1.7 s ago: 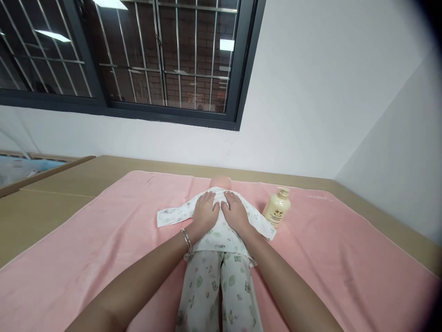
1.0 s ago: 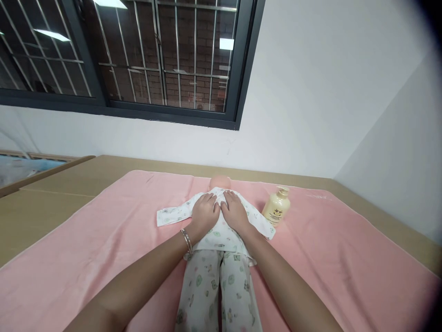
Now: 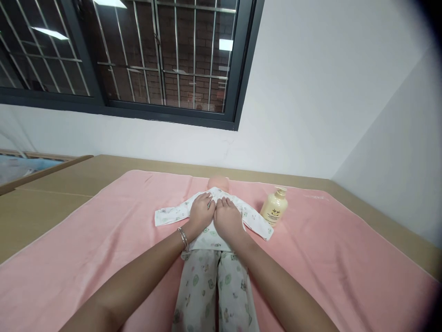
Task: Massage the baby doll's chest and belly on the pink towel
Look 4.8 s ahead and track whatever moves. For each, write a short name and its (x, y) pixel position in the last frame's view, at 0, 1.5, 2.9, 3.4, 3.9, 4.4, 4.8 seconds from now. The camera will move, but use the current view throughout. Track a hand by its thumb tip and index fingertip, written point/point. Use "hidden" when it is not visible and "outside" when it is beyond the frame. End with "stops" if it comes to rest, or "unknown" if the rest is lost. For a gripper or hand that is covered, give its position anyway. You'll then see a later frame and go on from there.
right hand: (217, 211)/(215, 200) (220, 202)/(222, 192) (222, 203)/(221, 204) (222, 202)/(222, 195) (221, 202)/(223, 194) (221, 203)/(219, 194) (219, 206)/(218, 206)

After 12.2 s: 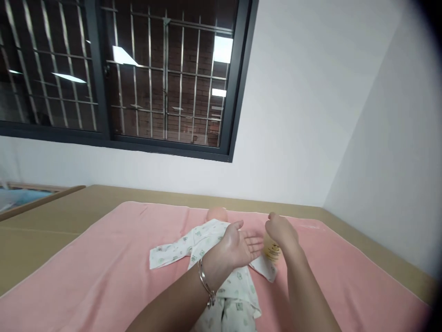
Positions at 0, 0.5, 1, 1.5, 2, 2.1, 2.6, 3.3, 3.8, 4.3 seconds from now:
left hand: (247, 223)/(259, 235) (219, 223)/(238, 229) (209, 225)/(240, 227) (147, 220)/(192, 207) unknown
right hand: (275, 223)/(271, 218) (232, 223)/(233, 206) (192, 243)/(204, 220) (158, 323)/(140, 309) (225, 261)/(218, 224) (232, 233)/(228, 210) (201, 262)/(199, 241) (217, 249)/(210, 236) (219, 244)/(211, 232) (226, 231)/(225, 225)

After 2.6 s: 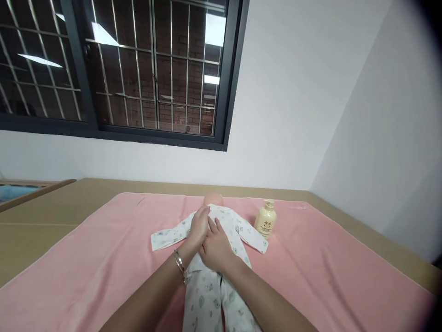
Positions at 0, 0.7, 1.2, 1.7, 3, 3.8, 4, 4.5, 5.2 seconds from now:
left hand: (208, 206)/(212, 208) (206, 213)/(207, 206) (210, 210)/(208, 203) (215, 218)/(219, 213) (214, 218)/(215, 211) (213, 218)/(214, 208) (217, 217)/(217, 214) (213, 216)/(214, 210) (213, 218)/(214, 210)
right hand: (199, 240)/(196, 222) (214, 229)/(207, 218) (215, 224)/(207, 215) (221, 213)/(220, 209) (221, 215)/(220, 208) (219, 219)/(219, 211) (220, 216)/(221, 206) (221, 216)/(220, 209) (221, 217)/(218, 210)

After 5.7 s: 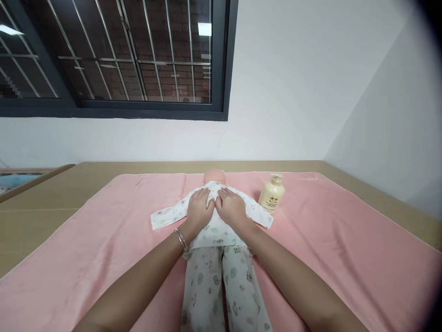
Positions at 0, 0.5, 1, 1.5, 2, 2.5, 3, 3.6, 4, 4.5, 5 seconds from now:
left hand: (212, 198)/(213, 191) (210, 198)/(211, 190) (211, 199)/(214, 192) (211, 197)/(212, 188) (210, 199)/(213, 193) (210, 198)/(212, 192) (211, 201)/(213, 202) (213, 200)/(214, 190) (213, 200)/(215, 191) (213, 201)/(214, 193) (212, 199)/(211, 190)

